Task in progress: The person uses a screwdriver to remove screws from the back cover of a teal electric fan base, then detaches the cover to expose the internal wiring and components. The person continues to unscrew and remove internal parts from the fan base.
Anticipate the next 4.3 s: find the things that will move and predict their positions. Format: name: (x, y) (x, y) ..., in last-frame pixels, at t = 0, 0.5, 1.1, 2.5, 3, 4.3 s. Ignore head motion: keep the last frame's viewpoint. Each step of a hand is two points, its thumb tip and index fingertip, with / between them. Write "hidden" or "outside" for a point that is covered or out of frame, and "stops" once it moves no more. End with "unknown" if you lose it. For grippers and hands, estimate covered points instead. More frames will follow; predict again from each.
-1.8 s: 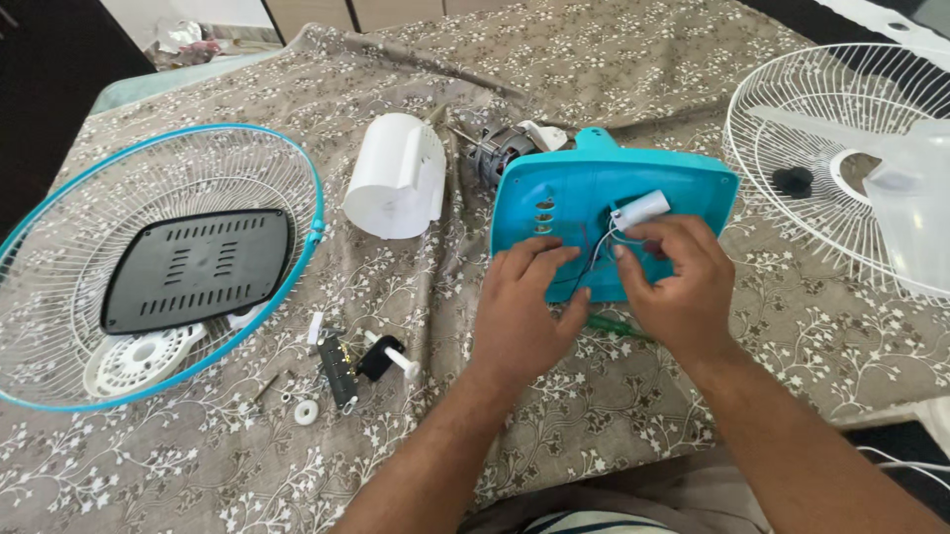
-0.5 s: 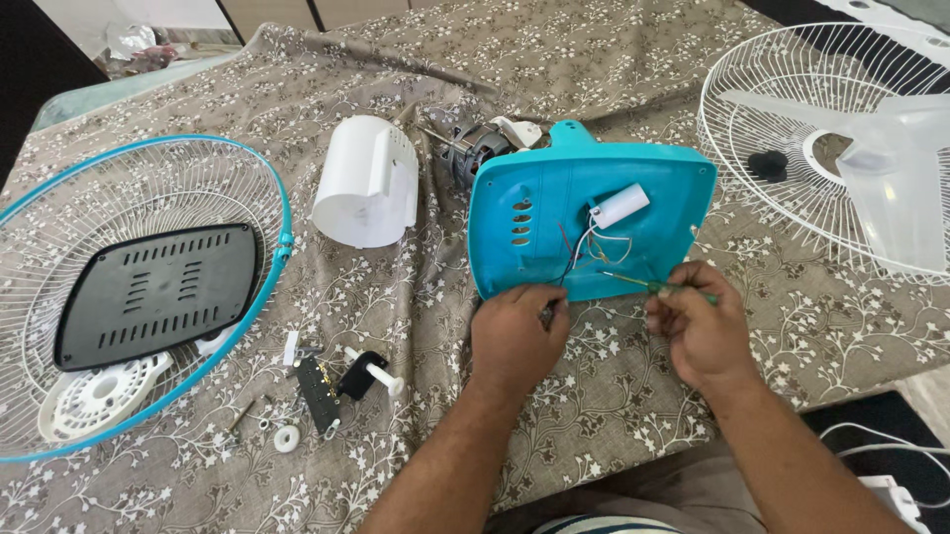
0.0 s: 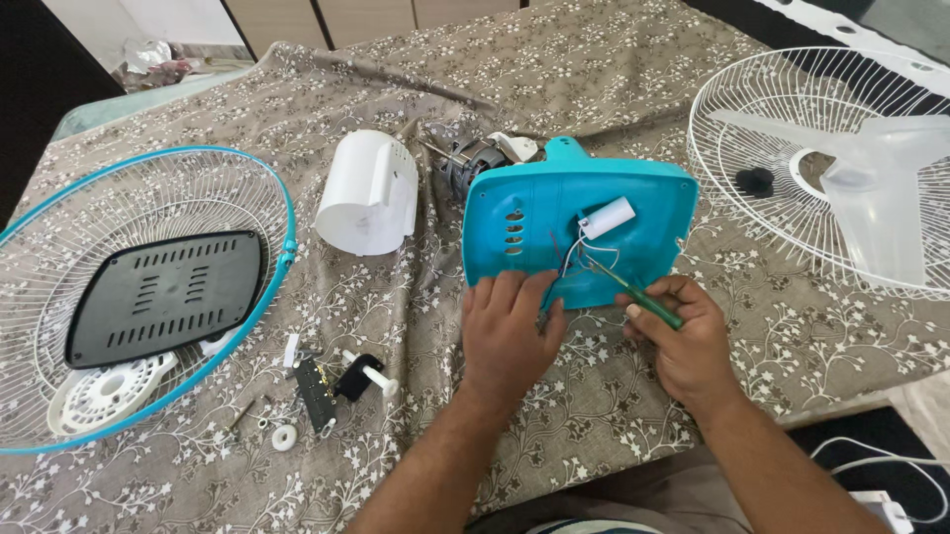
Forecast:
green-handled screwdriver: (634, 294) (633, 285) (607, 266) (608, 259) stops
left hand: (558, 301)/(550, 273) (574, 239)/(555, 149) (568, 227)/(552, 157) (570, 230)/(551, 161) (550, 211)/(552, 163) (563, 224)/(551, 161)
right hand: (638, 309)/(649, 291) (657, 291)/(640, 281) (616, 279)/(605, 270) (614, 272)/(607, 260) (611, 257)/(619, 258) (599, 254)/(622, 255)

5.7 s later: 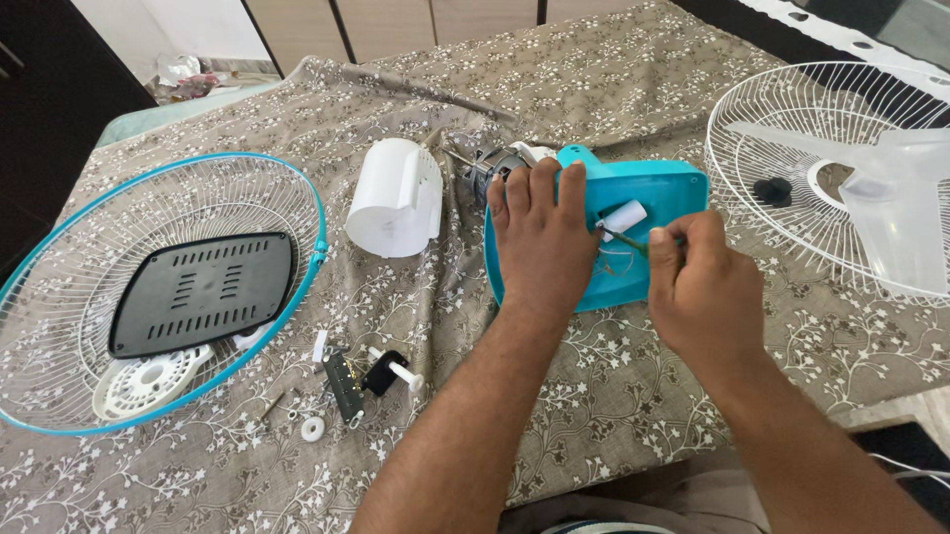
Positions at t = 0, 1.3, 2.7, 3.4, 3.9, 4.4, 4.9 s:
green-handled screwdriver: (643, 248) (658, 256) (641, 262) (649, 266) (651, 267) (644, 259) (648, 276)
right hand: (653, 239)/(674, 232) (668, 257)/(671, 249) (641, 273)/(648, 260) (646, 271)/(656, 262) (646, 273)/(658, 264) (646, 257)/(669, 260) (639, 274)/(654, 259)

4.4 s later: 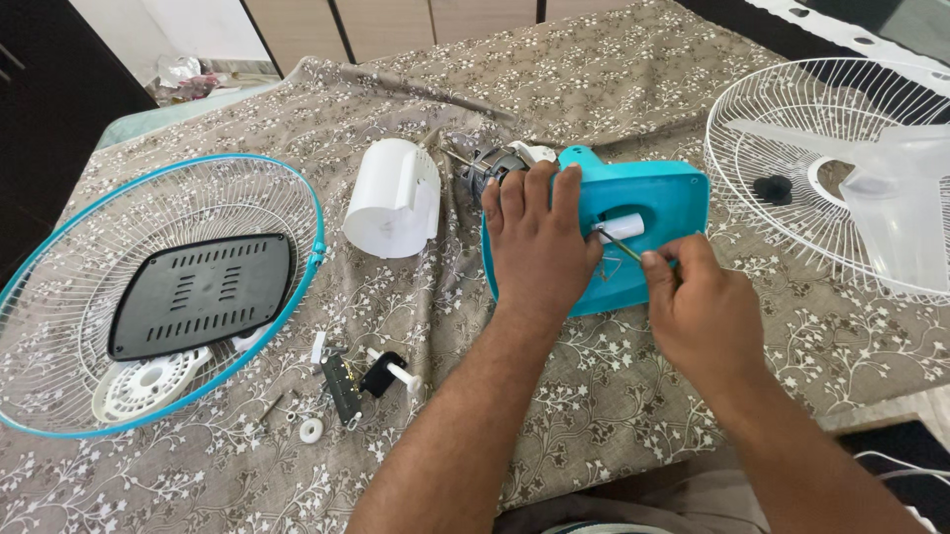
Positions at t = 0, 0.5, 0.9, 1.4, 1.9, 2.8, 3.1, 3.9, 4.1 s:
green-handled screwdriver: (641, 260) (646, 276) (650, 265) (653, 266) (638, 271) (649, 265) (643, 263) (623, 340) (621, 339)
right hand: (644, 257)/(667, 260) (636, 274)/(651, 260) (649, 271)/(660, 257) (648, 269)/(661, 254) (630, 274)/(640, 260) (637, 261)/(661, 253) (628, 265)/(652, 256) (626, 340)/(625, 321) (614, 306)/(623, 292)

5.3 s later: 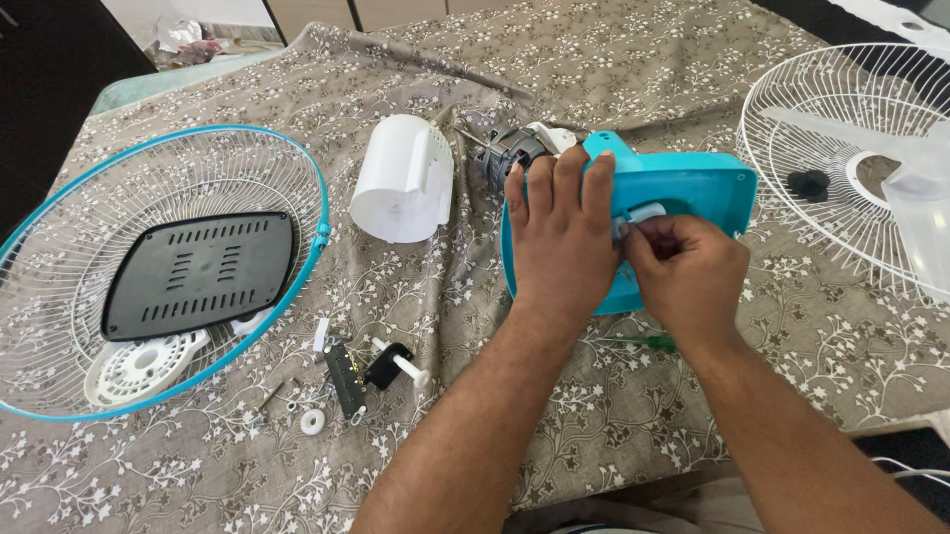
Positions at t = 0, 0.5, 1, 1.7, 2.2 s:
white cylindrical capacitor: (644, 217) (645, 215) (638, 224) (657, 236) (672, 296)
left hand: (612, 230)/(602, 157) (604, 220)/(601, 155) (601, 222)/(601, 154) (624, 254)/(599, 151) (620, 293)/(604, 248)
right hand: (630, 226)/(640, 230) (628, 230)/(642, 229) (634, 238)/(646, 229) (666, 249)/(664, 244) (666, 322)/(668, 314)

